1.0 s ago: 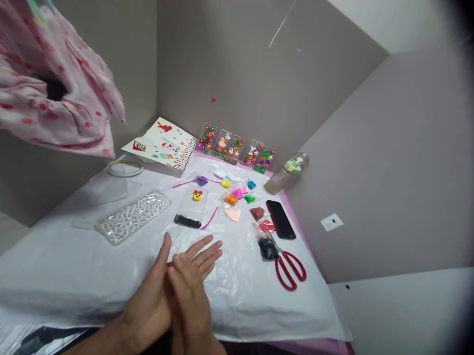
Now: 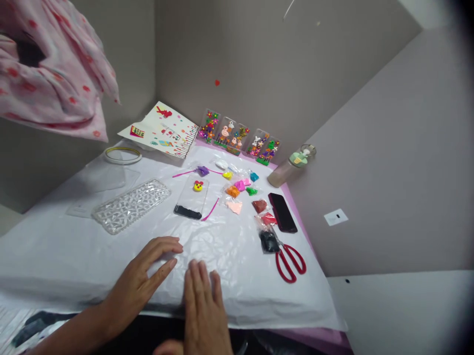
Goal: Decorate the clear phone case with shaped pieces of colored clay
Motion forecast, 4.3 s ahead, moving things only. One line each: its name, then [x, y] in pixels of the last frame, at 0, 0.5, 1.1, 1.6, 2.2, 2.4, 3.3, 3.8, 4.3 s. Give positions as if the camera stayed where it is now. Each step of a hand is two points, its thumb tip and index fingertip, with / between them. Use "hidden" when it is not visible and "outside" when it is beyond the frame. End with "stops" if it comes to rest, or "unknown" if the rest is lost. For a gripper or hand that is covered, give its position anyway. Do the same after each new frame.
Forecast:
short brown clay strip: hidden hidden [197, 268] [185, 269] [149, 280] [140, 283] [137, 256] hidden hidden
left hand: [174, 260]/[181, 252] [178, 259]/[184, 252] [189, 268]/[205, 265] [185, 270]/[190, 273] [144, 287]/[155, 254] [135, 283]/[148, 253] [139, 292]/[142, 246] [151, 304]/[152, 247] [153, 309]/[157, 251]
right hand: [167, 322]/[202, 260] [186, 294]/[191, 263] [201, 271]/[210, 241] [189, 275]/[189, 252] [220, 262]/[213, 259] stops

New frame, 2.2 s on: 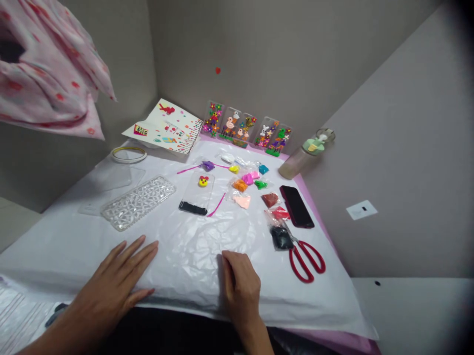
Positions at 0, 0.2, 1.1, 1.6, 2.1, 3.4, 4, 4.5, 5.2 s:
short brown clay strip: [156, 276] [148, 278] [145, 252] hidden hidden [161, 255] [148, 255] [154, 254] [175, 252]
left hand: [153, 282]/[161, 250] [143, 278]/[155, 249] [148, 287]/[149, 243] [160, 299]/[158, 244] [163, 303]/[163, 247] [159, 311]/[158, 250] [141, 267]/[143, 246] [154, 256]/[155, 250] [165, 257]/[172, 252]
right hand: [227, 260]/[219, 256] [228, 259]/[221, 255] [227, 259]/[221, 255] [227, 259]/[220, 255] [226, 259]/[221, 255] [226, 259]/[220, 256] [237, 255]/[231, 252] [199, 266]/[199, 267] [185, 262]/[186, 256]

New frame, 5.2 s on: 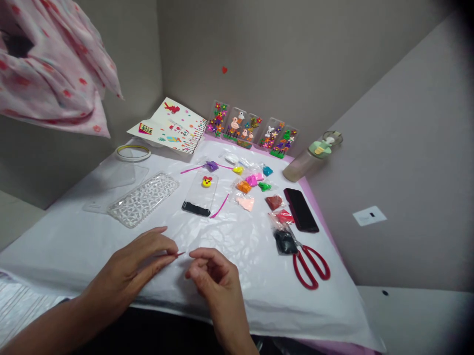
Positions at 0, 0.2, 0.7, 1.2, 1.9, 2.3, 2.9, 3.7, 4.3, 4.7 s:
short brown clay strip: [178, 254] [187, 257] [192, 259] [191, 266] [192, 259] [195, 257] [189, 261] [185, 261] [177, 258] [176, 260]
left hand: [168, 259]/[174, 254] [180, 261]/[184, 259] [186, 259]/[190, 264] [187, 260]/[191, 252] [183, 262]/[189, 263] [181, 261]/[196, 260] [181, 262]/[185, 263] [172, 257]/[182, 259] [164, 289]/[175, 245] [173, 334]/[190, 260]
right hand: [188, 266]/[189, 259] [193, 257]/[191, 255] [195, 252]/[194, 261] [193, 257]/[193, 266] [200, 256]/[198, 255] [202, 254]/[196, 254] [189, 264]/[190, 266] [188, 266]/[186, 265] [224, 260]/[217, 256] [223, 259]/[216, 255]

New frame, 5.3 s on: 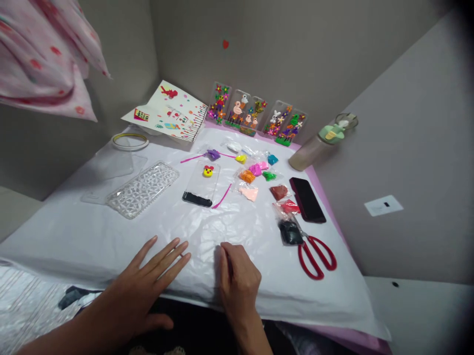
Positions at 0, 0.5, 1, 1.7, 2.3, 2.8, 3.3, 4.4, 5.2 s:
short brown clay strip: [176, 253] [176, 255] [181, 231] [200, 190] stops
left hand: [178, 320]/[192, 258] [165, 250]/[176, 246] [175, 226]/[177, 232] [204, 184]/[202, 192] [200, 183]/[202, 190] [202, 182]/[202, 186] [199, 177]/[199, 182] [203, 178]/[204, 185] [199, 206]/[208, 197]
right hand: [224, 250]/[218, 247] [224, 251]/[219, 248] [226, 253]/[218, 251] [216, 207]/[211, 214] [219, 205]/[214, 212] [219, 207]/[214, 213] [220, 207]/[215, 213] [220, 207]/[216, 214] [223, 209]/[225, 206]

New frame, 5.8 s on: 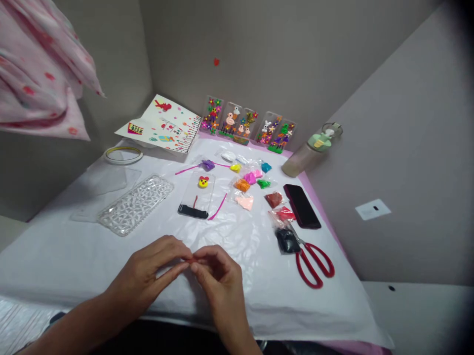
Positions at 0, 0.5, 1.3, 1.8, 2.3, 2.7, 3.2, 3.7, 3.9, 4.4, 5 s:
small brown clay piece: [191, 261] [186, 259] [171, 242] [166, 248] [162, 255] [155, 263] hidden hidden hidden hidden [143, 267]
left hand: [186, 262]/[192, 262] [181, 258]/[185, 259] [164, 248]/[173, 245] [162, 292]/[167, 246] [162, 330]/[164, 255] [155, 351]/[157, 265] [160, 325]/[165, 251] [175, 313]/[176, 246] [163, 347]/[171, 268] [169, 334]/[174, 264] outside/[165, 277]
right hand: [191, 266]/[195, 258] [191, 261]/[185, 262] [193, 278]/[189, 284] [235, 266]/[232, 262] stops

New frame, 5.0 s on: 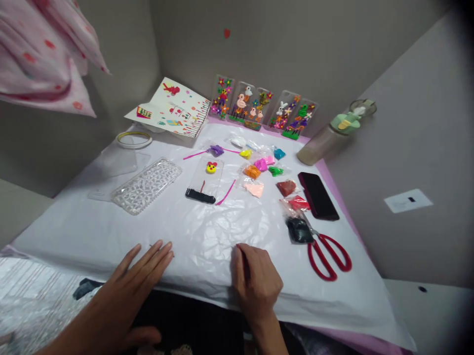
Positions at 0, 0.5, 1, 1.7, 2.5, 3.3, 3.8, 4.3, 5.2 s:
small brown clay piece: [152, 246] [169, 233] [166, 230] [171, 234] [165, 231] [154, 227] [168, 216] [166, 223] [158, 223]
left hand: [163, 325]/[171, 256] [163, 282]/[167, 224] [152, 244]/[158, 227] [167, 235]/[169, 234] [154, 242]/[162, 231] [145, 232]/[155, 226] [168, 218]/[168, 218] [151, 244]/[168, 227] [156, 228]/[155, 228]

